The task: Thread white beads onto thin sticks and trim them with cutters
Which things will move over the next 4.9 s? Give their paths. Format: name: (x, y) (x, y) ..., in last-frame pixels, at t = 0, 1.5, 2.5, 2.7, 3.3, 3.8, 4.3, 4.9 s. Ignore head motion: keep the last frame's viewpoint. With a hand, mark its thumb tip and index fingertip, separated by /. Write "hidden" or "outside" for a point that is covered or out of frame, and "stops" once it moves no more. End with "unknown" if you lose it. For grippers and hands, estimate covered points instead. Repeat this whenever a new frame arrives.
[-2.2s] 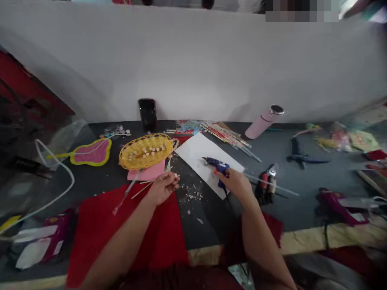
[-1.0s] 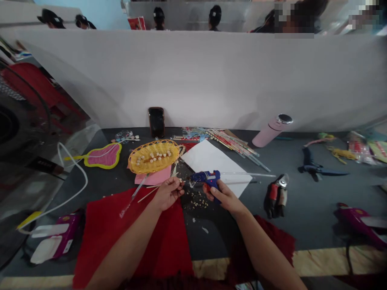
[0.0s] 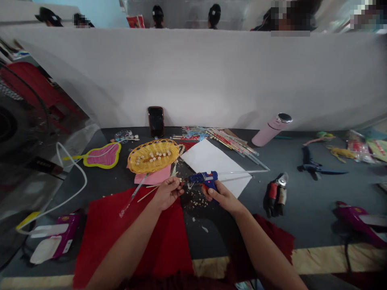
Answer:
blue hot glue gun: (205, 179) (222, 172) stops
small white bead piece: (182, 181) (181, 181) (183, 182) (183, 182) (183, 183) (189, 189) stops
left hand: (180, 181)/(178, 184) (180, 182)/(178, 184) (181, 183)/(180, 185) (181, 183)/(180, 185) (181, 183)/(180, 184) (188, 189)/(187, 191) stops
right hand: (210, 189)/(205, 187) (197, 198)/(196, 200) (198, 197)/(196, 198) (196, 200)/(195, 201) (200, 195)/(196, 194) (197, 189)/(194, 191) (194, 191)/(192, 192) (195, 192)/(192, 194)

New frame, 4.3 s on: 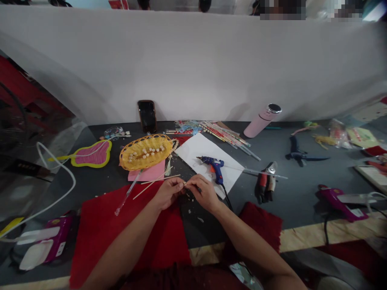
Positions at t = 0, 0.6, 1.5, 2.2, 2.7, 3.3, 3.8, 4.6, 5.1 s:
right hand: (188, 185)/(186, 186) (189, 186)/(187, 187) (189, 185)/(187, 183) (187, 188)/(184, 185) (188, 190)/(184, 184) (188, 189)/(184, 185) (193, 184)/(191, 178) (189, 188)/(187, 183) (188, 189)/(184, 185)

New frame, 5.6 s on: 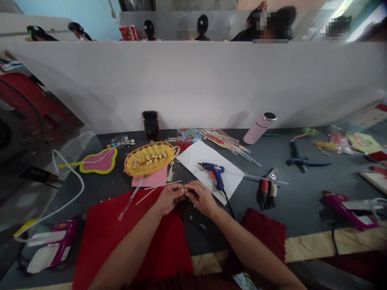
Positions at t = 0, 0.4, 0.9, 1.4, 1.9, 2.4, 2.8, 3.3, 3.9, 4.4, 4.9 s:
right hand: (188, 193)/(184, 187) (189, 193)/(185, 188) (189, 192)/(185, 187) (189, 192)/(186, 188) (192, 189)/(189, 187) (190, 192)/(187, 184) (194, 188)/(189, 185) (189, 192)/(185, 189) stops

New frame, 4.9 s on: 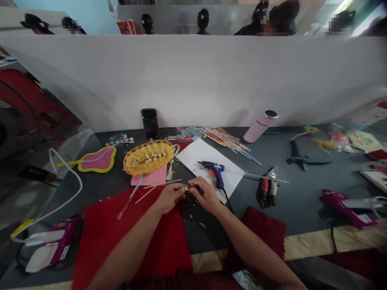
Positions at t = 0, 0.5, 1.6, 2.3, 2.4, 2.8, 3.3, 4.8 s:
small white bead piece: (186, 188) (186, 187) (186, 190) (193, 184) (194, 183) (189, 186) (186, 189) (192, 185)
left hand: (187, 189)/(188, 191) (186, 188)/(187, 188) (186, 190)/(187, 190) (183, 184)/(183, 191) (181, 183)/(181, 192) (186, 189)/(188, 188) (186, 190)/(185, 191) (183, 184)/(182, 192)

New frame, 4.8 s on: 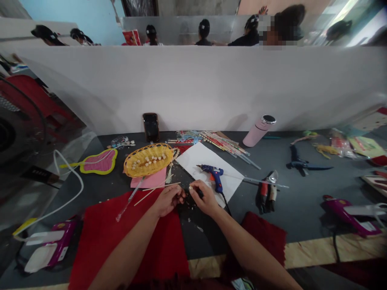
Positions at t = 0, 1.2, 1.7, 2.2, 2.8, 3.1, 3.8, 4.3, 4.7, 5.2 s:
small white bead piece: (190, 188) (186, 191) (188, 190) (186, 190) (185, 193) (184, 192) (141, 159) (148, 158) hidden hidden
left hand: (182, 187)/(180, 195) (185, 192)/(185, 193) (182, 188)/(182, 193) (185, 193)/(184, 191) (185, 194)/(185, 194) (184, 193)/(184, 194) (141, 159)/(143, 160) (148, 157)/(150, 158) (148, 157)/(150, 159) (146, 152)/(148, 151)
right hand: (192, 191)/(190, 187) (188, 194)/(185, 190) (190, 193)/(188, 189) (189, 194)/(186, 190) (187, 196)/(183, 191) (189, 196)/(185, 186) (189, 193)/(184, 190) stops

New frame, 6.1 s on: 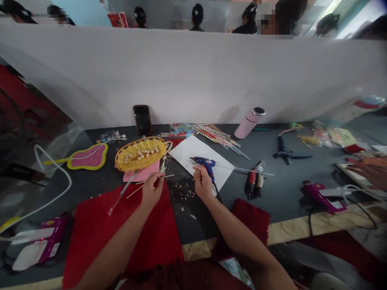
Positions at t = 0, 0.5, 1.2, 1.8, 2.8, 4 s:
left hand: (161, 178)/(164, 176) (166, 180)/(171, 178) (175, 186)/(178, 186) (176, 190)/(180, 186) (172, 188)/(174, 187) (171, 186)/(169, 185)
right hand: (197, 171)/(193, 168) (198, 179)/(192, 177) (191, 185)/(188, 186) (196, 194)/(192, 192) (195, 195)/(191, 192) (180, 187)/(176, 183)

